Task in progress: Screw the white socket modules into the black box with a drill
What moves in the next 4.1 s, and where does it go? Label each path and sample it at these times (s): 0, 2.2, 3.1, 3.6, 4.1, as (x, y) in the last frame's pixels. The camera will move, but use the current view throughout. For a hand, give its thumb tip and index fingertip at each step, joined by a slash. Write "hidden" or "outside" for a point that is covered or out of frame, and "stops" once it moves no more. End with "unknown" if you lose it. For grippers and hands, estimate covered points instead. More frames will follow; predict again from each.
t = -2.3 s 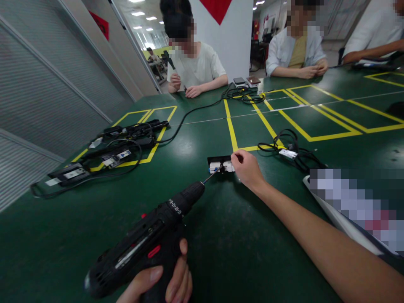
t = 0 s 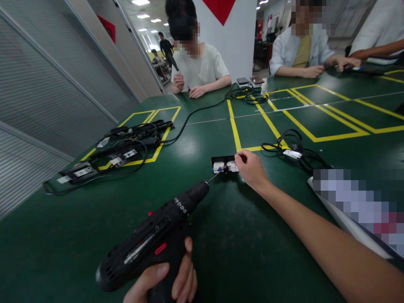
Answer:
black cordless drill: (158, 237) hidden hidden hidden (160, 249)

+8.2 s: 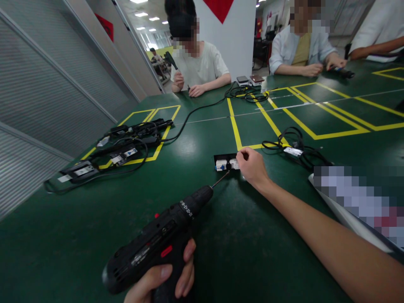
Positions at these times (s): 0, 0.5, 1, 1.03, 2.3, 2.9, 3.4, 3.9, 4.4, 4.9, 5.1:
left hand: (173, 262)/(189, 252) (172, 263)/(189, 254) (174, 263)/(189, 257) (174, 263)/(189, 257) (172, 263)/(188, 247) (173, 264)/(189, 250) (173, 263)/(188, 249) (175, 262)/(188, 254) (173, 262)/(188, 244) stops

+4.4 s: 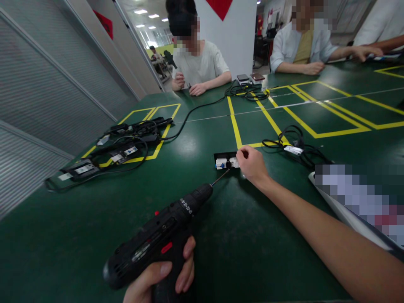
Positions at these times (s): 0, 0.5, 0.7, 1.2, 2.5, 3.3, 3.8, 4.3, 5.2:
left hand: (173, 259)/(188, 242) (172, 259)/(188, 243) (172, 260)/(187, 240) (173, 258)/(189, 247) (173, 258)/(189, 248) (173, 259)/(189, 246) (173, 258)/(189, 253) stops

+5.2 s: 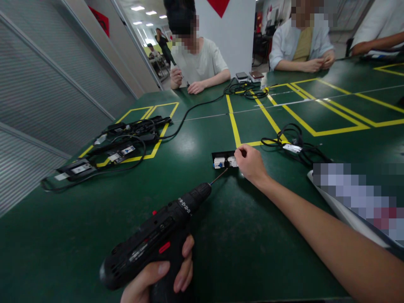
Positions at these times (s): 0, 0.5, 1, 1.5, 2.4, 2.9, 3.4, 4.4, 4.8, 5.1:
left hand: (172, 257)/(188, 254) (172, 257)/(188, 253) (171, 258)/(185, 235) (170, 258)/(185, 240) (170, 259)/(186, 239) (170, 258)/(184, 244) (168, 259)/(182, 241) (170, 258)/(182, 240) (170, 258)/(185, 237) (171, 259)/(185, 244)

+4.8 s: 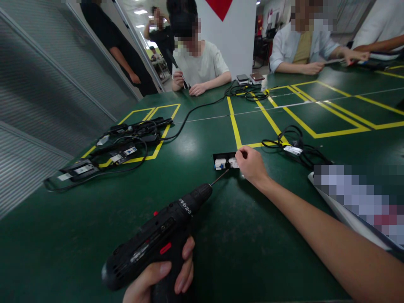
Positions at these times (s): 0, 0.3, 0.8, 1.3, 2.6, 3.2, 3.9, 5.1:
left hand: (172, 258)/(186, 237) (172, 259)/(186, 244) (173, 257)/(186, 247) (173, 258)/(187, 245) (172, 259)/(187, 241) (172, 257)/(185, 243) (172, 258)/(186, 239) (174, 259)/(188, 241)

